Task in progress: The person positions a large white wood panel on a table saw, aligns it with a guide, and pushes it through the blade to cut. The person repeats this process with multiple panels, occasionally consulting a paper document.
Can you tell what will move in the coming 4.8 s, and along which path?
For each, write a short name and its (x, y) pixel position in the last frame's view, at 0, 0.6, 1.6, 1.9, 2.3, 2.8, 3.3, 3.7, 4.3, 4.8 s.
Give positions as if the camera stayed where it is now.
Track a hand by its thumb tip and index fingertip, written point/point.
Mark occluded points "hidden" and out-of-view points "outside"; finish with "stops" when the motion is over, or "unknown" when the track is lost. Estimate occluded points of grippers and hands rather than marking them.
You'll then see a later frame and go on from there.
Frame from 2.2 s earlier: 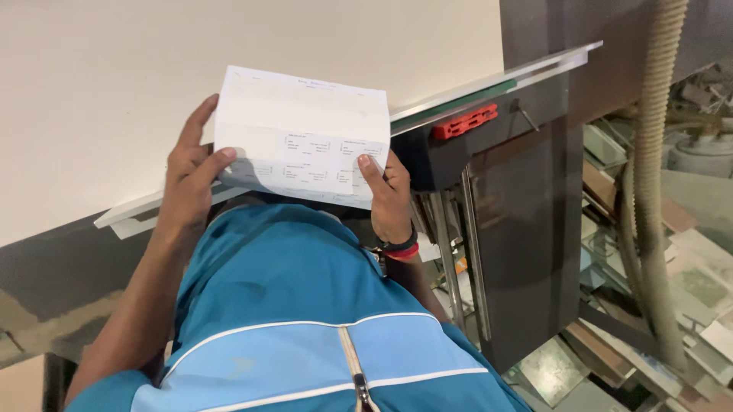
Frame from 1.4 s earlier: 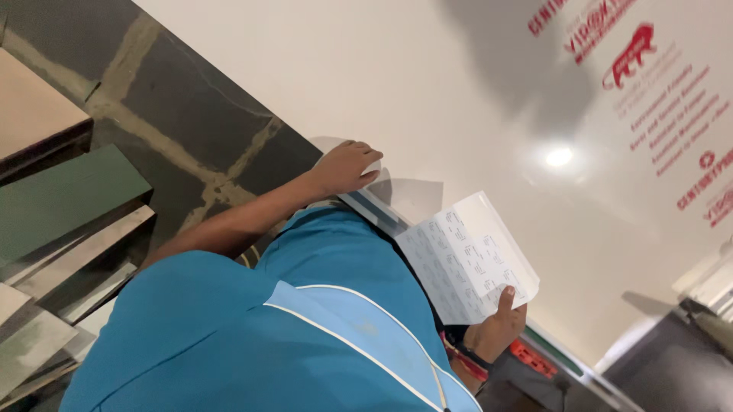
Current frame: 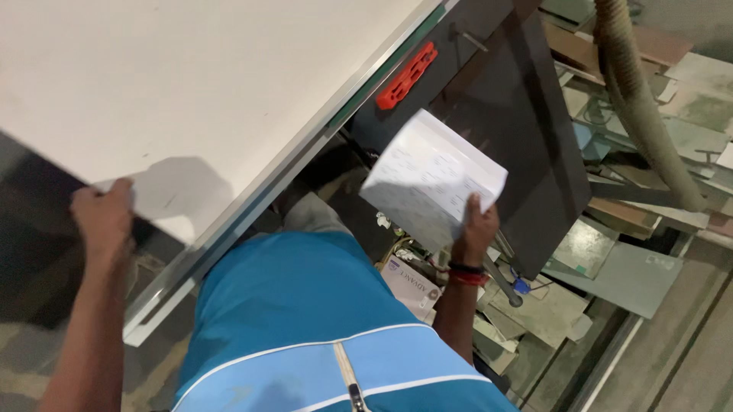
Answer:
white printed paper sheet: (433, 181) (521, 125) (502, 121) (501, 120) (507, 114) (529, 119) (397, 120) (345, 129) (322, 133) (312, 137)
large white wood panel with red print: (172, 80) outside hidden hidden hidden hidden hidden hidden hidden hidden
left hand: (126, 182)/(130, 188) (318, 32)/(293, 19) unknown
right hand: (476, 193)/(469, 191) (546, 137)/(543, 135) (519, 134)/(518, 138) (517, 135)/(517, 141) (523, 132)/(525, 138) (551, 140)/(553, 139) (458, 120)/(443, 107) (426, 123)/(398, 110) (417, 121)/(385, 117) (413, 119)/(378, 110)

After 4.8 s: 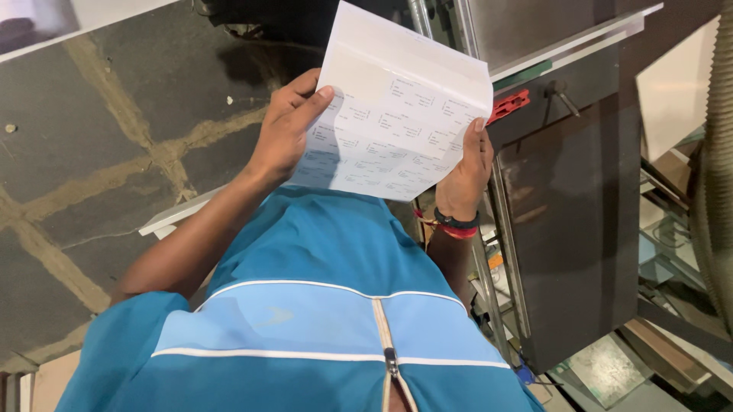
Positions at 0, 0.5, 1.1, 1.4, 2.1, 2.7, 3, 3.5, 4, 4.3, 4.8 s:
white printed paper sheet: (389, 105) (378, 105) (367, 43) (391, 81) (400, 80) (412, 74) (406, 70) (404, 48) stops
aluminium saw guide fence with lever and red block: (515, 80) (515, 80) (515, 80) (464, 103) (515, 70) (520, 61) (518, 58) (517, 41) (508, 38) (504, 41) (498, 46)
left hand: (330, 90)/(349, 86) (320, 86)/(338, 80) (325, 100)/(355, 80) (375, 111)/(378, 102) (421, 127)/(410, 95) (427, 118)/(414, 88) (420, 116)/(409, 84) (414, 99)/(406, 67) (407, 94)/(400, 63) stops
right hand: (484, 124)/(455, 109) (474, 136)/(452, 119) (434, 181)/(419, 175) (429, 184)/(414, 181) (580, 105)/(574, 108) (576, 110)/(562, 121) (578, 106)/(565, 115) (576, 90)/(564, 99) (576, 76)/(560, 90) stops

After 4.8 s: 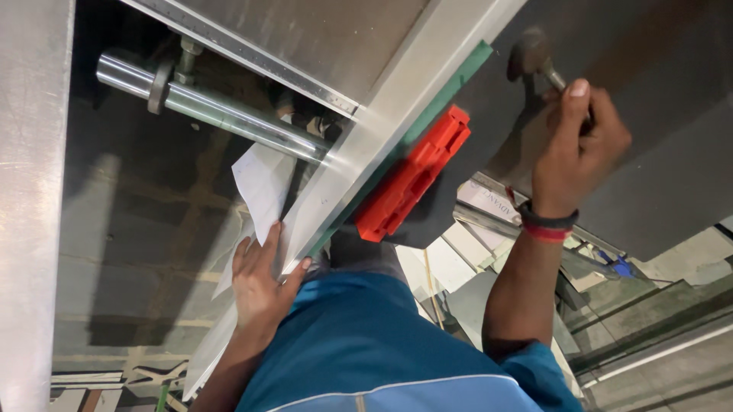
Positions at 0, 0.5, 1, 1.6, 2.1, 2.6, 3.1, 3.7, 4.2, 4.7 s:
white printed paper sheet: (261, 189) (247, 182) (280, 207) (319, 243) (243, 222) (171, 396) outside outside outside outside
large white wood panel with red print: hidden hidden hidden outside outside outside outside outside outside (20, 228)
aluminium saw guide fence with lever and red block: (389, 132) (381, 155) stops
left hand: (308, 259)/(276, 221) (262, 224)/(262, 202) (262, 231)/(272, 236) (259, 241)/(265, 242) (247, 258)/(250, 247) outside/(216, 403) outside outside outside outside/(168, 395)
right hand: (582, 83)/(554, 107) (539, 175)/(515, 165) (384, 206)/(370, 213) (370, 203)/(356, 206) (396, 203)/(381, 199) (443, 278)/(442, 274) outside outside outside outside

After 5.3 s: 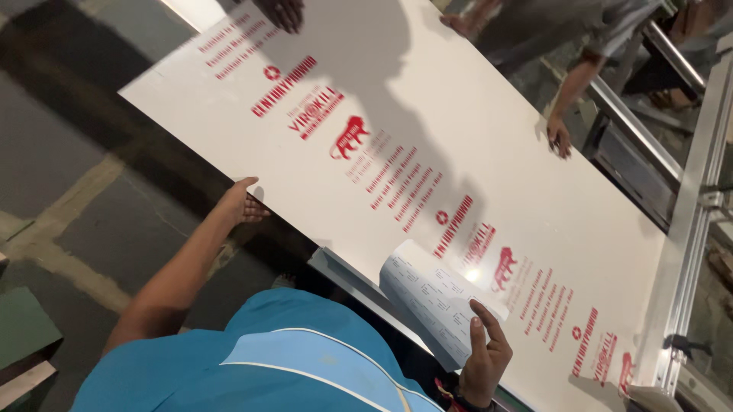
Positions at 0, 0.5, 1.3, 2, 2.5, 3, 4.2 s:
white printed paper sheet: (438, 302) (360, 257) outside outside outside outside outside
large white wood panel with red print: (412, 183) (432, 197) (474, 297) (584, 379) hidden hidden outside
left hand: (252, 175)/(252, 190) (238, 115)/(209, 101) (370, 290)/(380, 267) (551, 408)/outside unknown
right hand: (476, 319)/(474, 304) (394, 286)/(397, 271) outside outside outside outside outside

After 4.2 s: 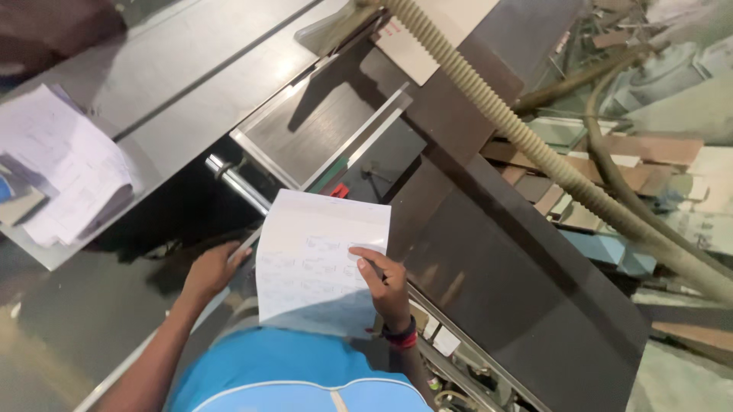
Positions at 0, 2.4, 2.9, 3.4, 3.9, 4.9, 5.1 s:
white printed paper sheet: (321, 263) (228, 224) (236, 246) (329, 303) (349, 317) (353, 333) (354, 331)
aluminium saw guide fence with lever and red block: (338, 172) (299, 205) (287, 231) (398, 282) (417, 285) (432, 304) (434, 304)
left hand: (247, 251)/(237, 244) (245, 256)/(235, 264) (240, 274)/(238, 278) (347, 342)/(338, 333) (381, 358)/(360, 332) (385, 381)/(368, 348) (385, 381)/(369, 345)

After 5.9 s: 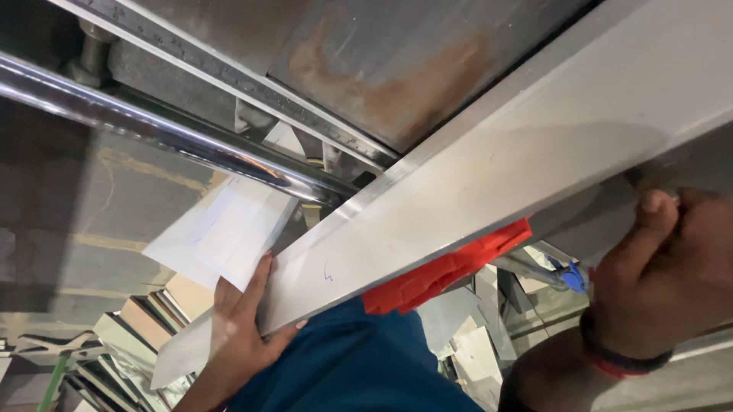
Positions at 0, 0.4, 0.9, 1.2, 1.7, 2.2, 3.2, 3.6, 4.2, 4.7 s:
white printed paper sheet: (229, 229) (232, 223) (227, 234) (231, 237) (201, 189) (209, 193) (238, 203) (254, 234) (241, 255) (177, 355)
aluminium saw guide fence with lever and red block: (441, 206) (428, 195) (413, 184) (420, 178) (409, 179) stops
left hand: (299, 321)/(264, 252) (299, 316)/(266, 255) (303, 322)/(265, 267) (305, 323)/(267, 270) (230, 251)/(239, 219) (219, 234)/(233, 215) (258, 242)/(270, 227) (249, 270)/(255, 279) (243, 279)/(254, 280) outside/(231, 382)
right hand: (660, 223)/(649, 222) (664, 211)/(653, 243) (669, 175)/(662, 200) (666, 160)/(664, 191) (707, 240)/(729, 216) (547, 290)/(522, 278) (412, 241)/(402, 235) (392, 231)/(379, 226) (382, 228)/(368, 226) (419, 261)/(403, 261)

